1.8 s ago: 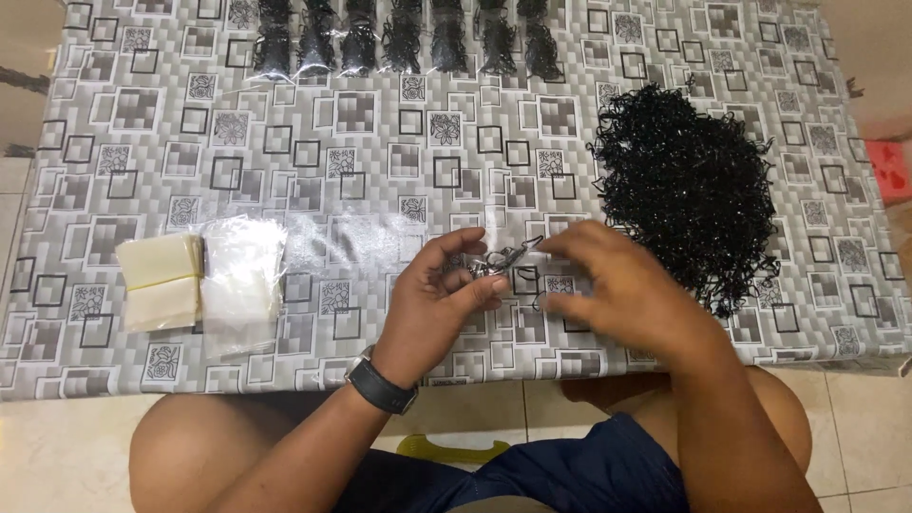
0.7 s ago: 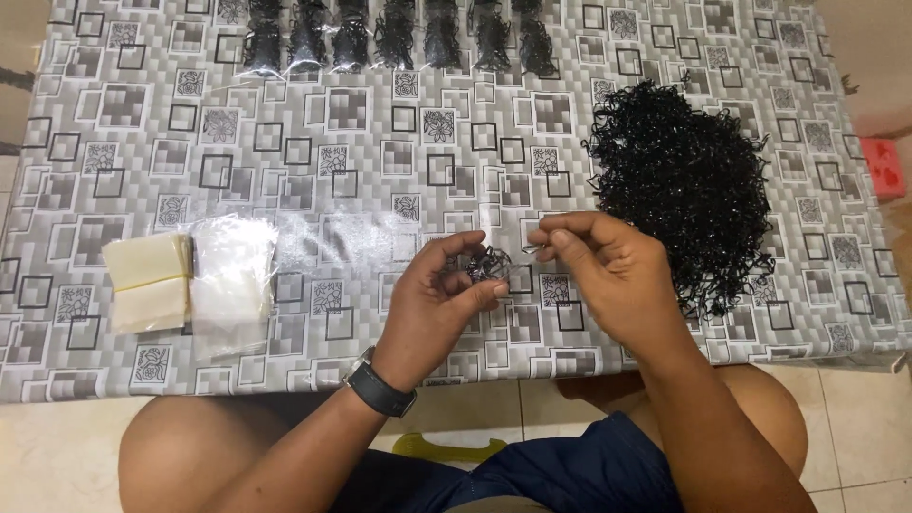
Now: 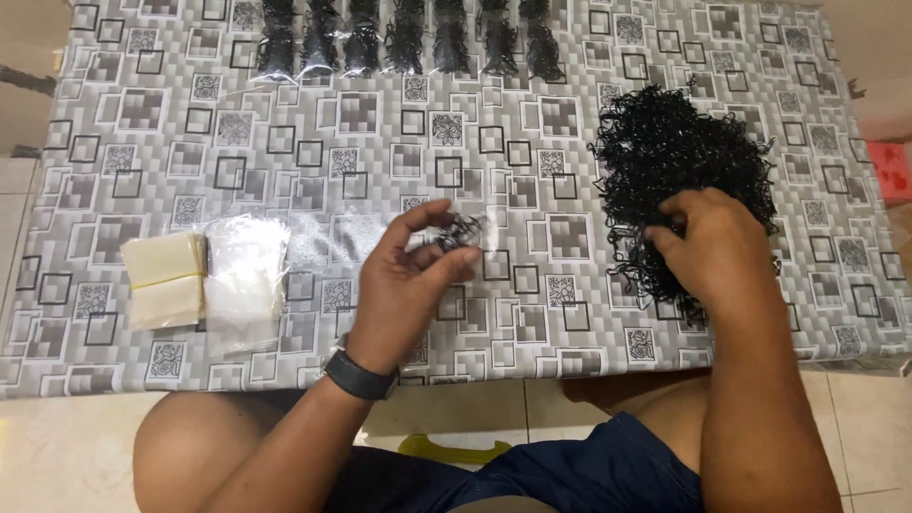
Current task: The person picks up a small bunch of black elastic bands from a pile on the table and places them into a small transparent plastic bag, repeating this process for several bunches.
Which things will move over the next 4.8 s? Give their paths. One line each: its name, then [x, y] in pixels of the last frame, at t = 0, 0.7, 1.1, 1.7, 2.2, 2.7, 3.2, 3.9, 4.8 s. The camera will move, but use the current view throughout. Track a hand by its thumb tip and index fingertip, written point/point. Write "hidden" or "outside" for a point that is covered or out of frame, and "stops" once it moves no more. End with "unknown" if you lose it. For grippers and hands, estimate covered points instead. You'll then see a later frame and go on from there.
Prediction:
small clear plastic bag of black elastic bands: [456, 234] [483, 258] [491, 264] [495, 264] [487, 250] stops
small bunch of black elastic bands: hidden [653, 191] [528, 234] [526, 256] hidden hidden hidden hidden hidden
left hand: [473, 259]/[451, 207] [500, 282]/[484, 230] [505, 285]/[482, 233] [507, 287]/[486, 233] [495, 275]/[468, 223] [489, 277]/[472, 224] stops
right hand: [653, 228]/[669, 207] [657, 198]/[661, 182] [546, 244]/[543, 227] [557, 253]/[541, 230] [531, 269]/[521, 260] [655, 279]/[685, 216] [744, 235]/[748, 219] [711, 289]/[687, 291] [632, 235]/[642, 211]

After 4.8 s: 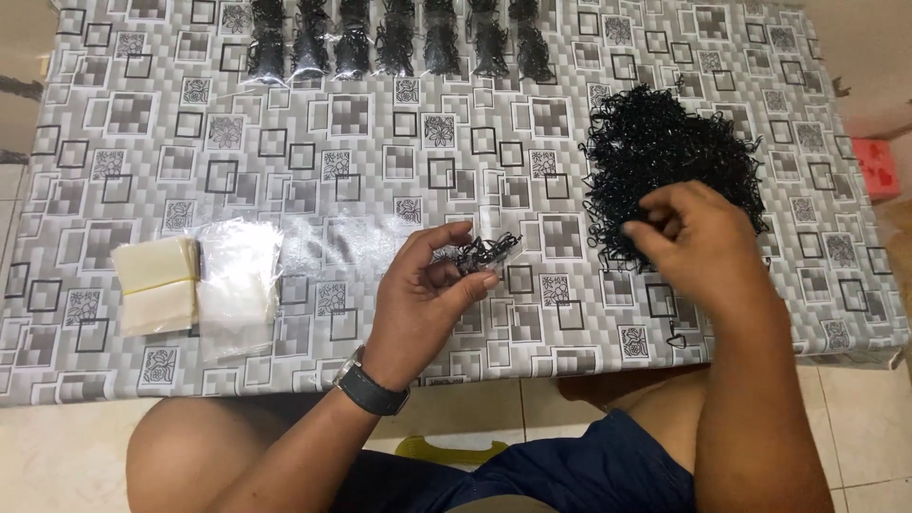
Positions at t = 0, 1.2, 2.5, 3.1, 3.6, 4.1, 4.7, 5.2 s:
small clear plastic bag of black elastic bands: [482, 255] [483, 257] [441, 219] [460, 235] [465, 240] [472, 244] stops
left hand: [490, 279]/[471, 225] [493, 281]/[473, 228] [445, 243]/[413, 195] [469, 259]/[439, 208] [472, 268]/[452, 215] [478, 272]/[459, 219] [475, 268]/[448, 217] [479, 274]/[459, 221]
right hand: [627, 233]/[637, 210] [662, 196]/[660, 182] [442, 295]/[439, 276] [618, 211]/[613, 196] [643, 176]/[656, 172] [653, 211]/[651, 196] [641, 191]/[641, 178] [645, 305]/[652, 330]

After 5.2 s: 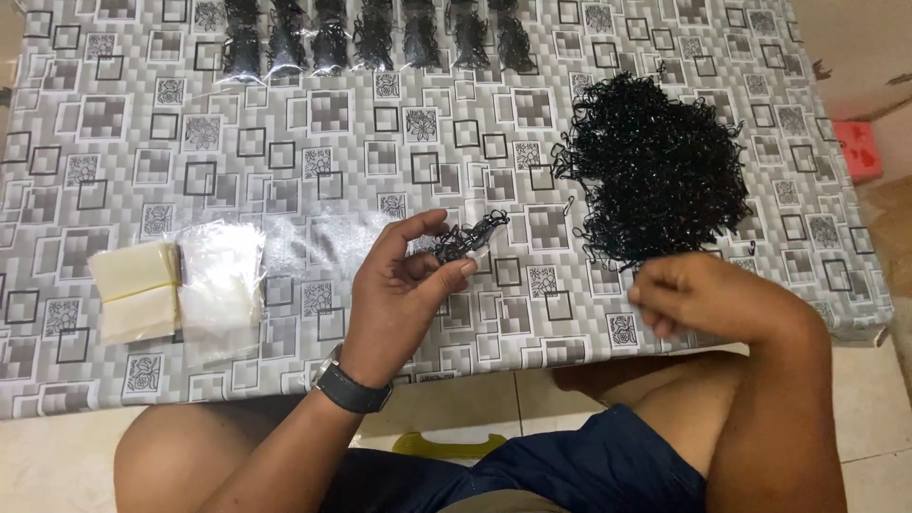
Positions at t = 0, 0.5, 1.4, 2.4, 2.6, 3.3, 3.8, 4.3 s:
small clear plastic bag of black elastic bands: [460, 241] [463, 241] [491, 259] [494, 269] [483, 274] [476, 258] [466, 256] [472, 267]
left hand: [469, 268]/[447, 215] [469, 270]/[449, 217] [497, 285]/[477, 231] [501, 292]/[501, 256] [502, 291]/[504, 257] [489, 279]/[488, 245] [482, 272]/[484, 252] [488, 278]/[485, 259]
right hand: [635, 294]/[643, 317] [661, 196]/[664, 183] [544, 232]/[532, 217] [530, 255]/[536, 187] [512, 266]/[508, 236] [511, 236]/[488, 204] [542, 223]/[521, 189] [549, 203]/[541, 190]

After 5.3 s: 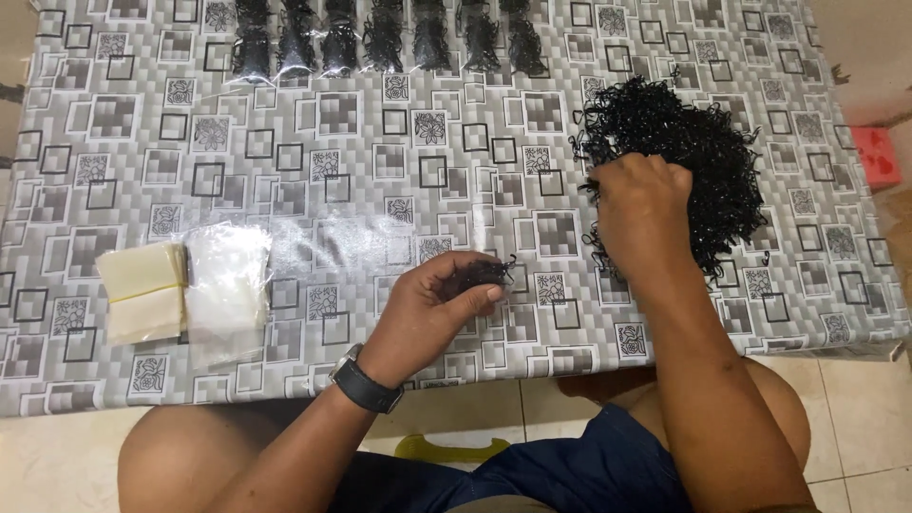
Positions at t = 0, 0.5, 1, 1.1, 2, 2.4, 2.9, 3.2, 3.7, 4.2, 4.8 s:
small clear plastic bag of black elastic bands: [480, 275] [480, 278] [484, 280] [481, 279] [450, 255] [463, 264] [470, 271] [475, 277] [482, 280] [479, 275] [477, 274]
left hand: [499, 289]/[495, 262] [501, 298]/[502, 264] [506, 301]/[506, 264] [503, 300]/[503, 264] [477, 267]/[471, 245] [481, 275]/[477, 251] [492, 294]/[489, 256] [495, 298]/[496, 259] [500, 301]/[499, 261] [499, 298]/[498, 254] [497, 294]/[500, 252]
right hand: [606, 190]/[595, 180] [634, 171]/[633, 159] [518, 251]/[515, 235] [516, 255]/[508, 239] [512, 315]/[511, 273] [604, 235]/[622, 204] [649, 203]/[649, 189] [608, 208]/[617, 198] [514, 261]/[512, 250] [533, 256]/[515, 220] [520, 260]/[507, 216]

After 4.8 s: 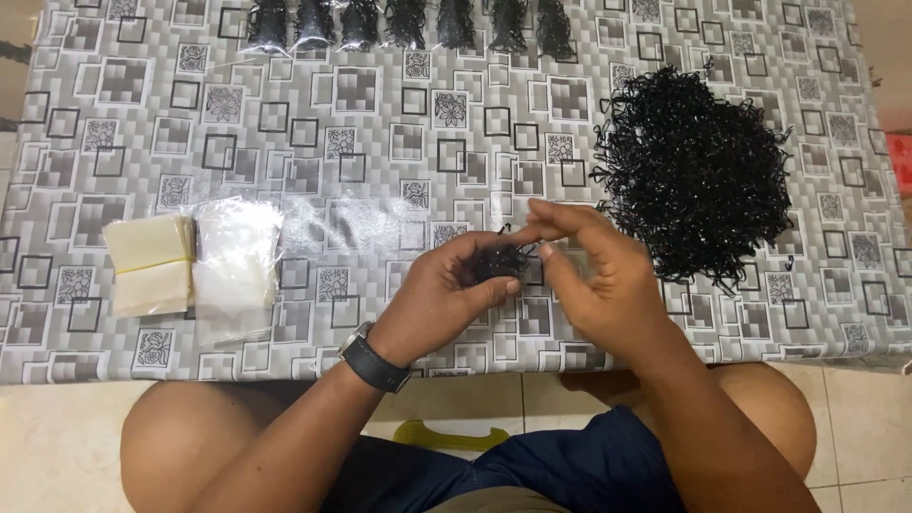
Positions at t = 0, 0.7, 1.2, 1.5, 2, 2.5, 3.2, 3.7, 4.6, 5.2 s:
small clear plastic bag of black elastic bands: [496, 264] [500, 268] [493, 254] [496, 246] [511, 261] [503, 252] [496, 244] [331, 99] [260, 58] [262, 59]
small empty clear plastic bag: hidden hidden hidden hidden hidden hidden [523, 273] [489, 264] stops
left hand: [516, 285]/[521, 242] [517, 287]/[518, 243] [510, 270]/[506, 241] [504, 260]/[504, 249] [519, 283]/[515, 254] [513, 277]/[511, 244] [508, 265]/[503, 233] [347, 124]/[333, 97] [267, 78]/[242, 44] [286, 134]/[271, 99]
right hand: [544, 252]/[533, 205] [531, 237]/[522, 227] [574, 227]/[578, 194] [603, 210]/[596, 204] [543, 236]/[549, 214] [567, 225]/[550, 204] [528, 271]/[526, 254] [486, 256]/[490, 247] stops

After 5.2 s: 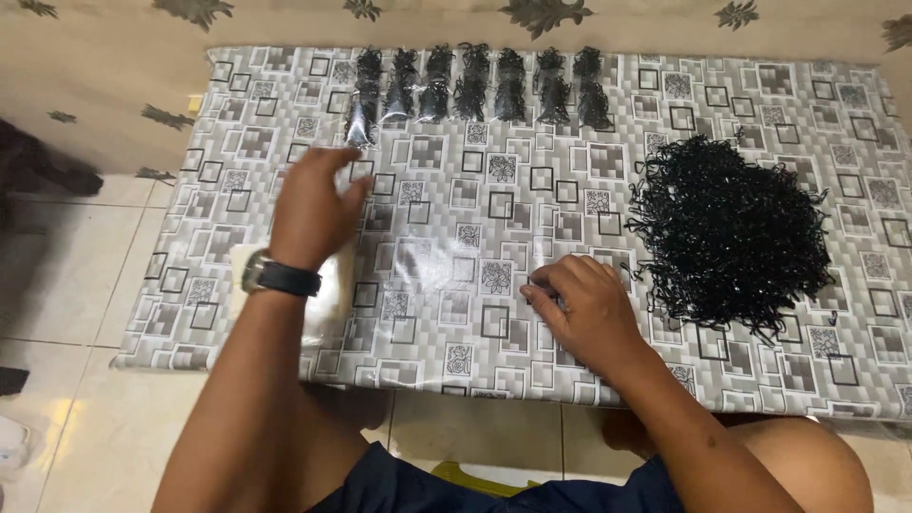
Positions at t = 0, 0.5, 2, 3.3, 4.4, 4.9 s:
small empty clear plastic bag: [529, 294] [529, 294] [527, 293] [524, 289] [547, 294] [548, 298]
left hand: [371, 182]/[362, 155] [407, 185]/[363, 157] [526, 288]/[535, 244] [522, 282]/[524, 279] [535, 301]/[532, 243] [550, 325]/[551, 258]
right hand: [528, 285]/[534, 279] [530, 285]/[533, 278] [529, 308]/[528, 296] [559, 348]/[542, 314] [562, 289]/[550, 274] [563, 315]/[547, 282]

